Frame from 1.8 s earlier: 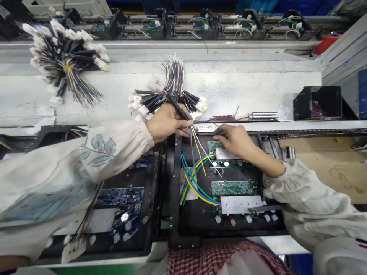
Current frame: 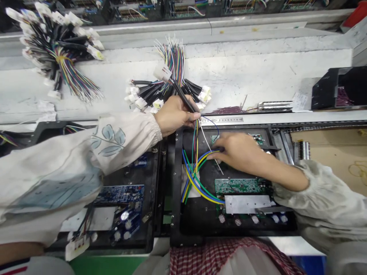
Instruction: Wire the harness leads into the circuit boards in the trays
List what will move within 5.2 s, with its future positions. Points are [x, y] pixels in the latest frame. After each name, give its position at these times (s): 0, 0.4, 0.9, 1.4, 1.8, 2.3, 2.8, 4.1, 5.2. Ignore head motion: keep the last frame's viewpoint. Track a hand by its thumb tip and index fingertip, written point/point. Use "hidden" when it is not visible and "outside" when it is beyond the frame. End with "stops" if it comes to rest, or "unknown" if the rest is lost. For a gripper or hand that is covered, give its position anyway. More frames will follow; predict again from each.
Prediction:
black-sleeved wire harness with white connector: [186, 101] [189, 106] [189, 106] [188, 106] [185, 106] stops
left hand: [201, 118]/[196, 111] [201, 122]/[199, 116] [201, 122]/[198, 117] [201, 122]/[198, 116] [201, 121]/[198, 116] [201, 123]/[198, 119] [202, 122]/[199, 118] [201, 120]/[201, 119] [203, 121]/[202, 120]
right hand: [212, 152]/[218, 147] [229, 129]/[231, 128] [227, 131]/[229, 130] [233, 138]/[234, 135] [208, 147]/[212, 152] [213, 136]/[214, 134] [213, 138]/[214, 135] [212, 152]/[215, 152] [213, 145]/[216, 141]

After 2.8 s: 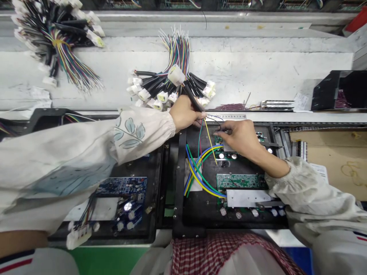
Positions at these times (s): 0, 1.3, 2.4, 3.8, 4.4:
black-sleeved wire harness with white connector: [192, 99] [191, 98] [192, 99] [194, 102] [200, 137]
left hand: [206, 116]/[204, 112] [205, 114]/[206, 113] [207, 115]/[206, 114] [206, 116]/[205, 112] [201, 137]/[198, 142]
right hand: [216, 132]/[217, 130] [215, 147]/[218, 146] [216, 140]/[219, 136] [216, 142]/[217, 142] [218, 136]/[217, 134]

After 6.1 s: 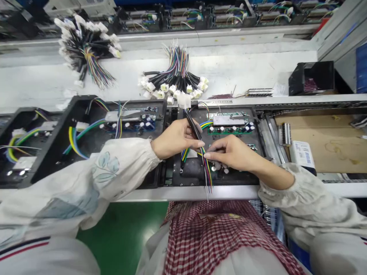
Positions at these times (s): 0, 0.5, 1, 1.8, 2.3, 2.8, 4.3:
black-sleeved wire harness with white connector: [194, 128] [192, 125] [182, 117] stops
left hand: [207, 147]/[200, 131] [201, 141]/[201, 135] [196, 130]/[193, 128] [202, 128]/[193, 127] [199, 129]/[194, 127] stops
right hand: [203, 155]/[206, 160] [203, 152]/[209, 155] [212, 144]/[212, 144] [209, 154]/[212, 153] [212, 147]/[211, 147] stops

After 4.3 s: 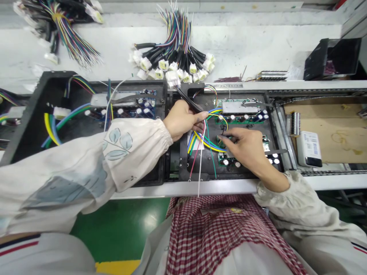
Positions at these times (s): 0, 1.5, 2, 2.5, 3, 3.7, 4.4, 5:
black-sleeved wire harness with white connector: [189, 102] [189, 102] [186, 101] [186, 105] [187, 103] [198, 146] [189, 141] [204, 141]
left hand: [208, 115]/[205, 115] [207, 114]/[206, 114] [206, 115]/[202, 113] [206, 118]/[200, 114] [206, 117]/[200, 113] [203, 144]/[199, 144] [200, 141]/[194, 144] unknown
right hand: [221, 137]/[220, 137] [221, 170]/[221, 170] [239, 142]/[239, 143] [236, 132]/[235, 130] [221, 153]/[224, 153] [219, 140]/[219, 140] [331, 122]/[333, 117] outside

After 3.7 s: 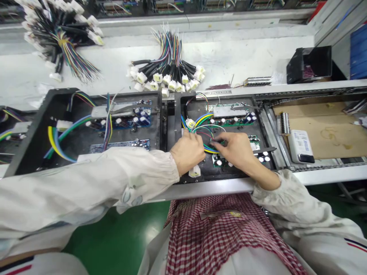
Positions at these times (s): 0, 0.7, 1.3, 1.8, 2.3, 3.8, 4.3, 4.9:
black-sleeved wire harness with white connector: [192, 149] [184, 145] [197, 143] [216, 141] hidden hidden hidden hidden
black tray with two green circuit boards: hidden outside outside outside [345, 123] hidden hidden [252, 134]
right hand: [211, 142]/[212, 142] [310, 119]/[312, 114] outside outside [296, 149]/[304, 149] unknown

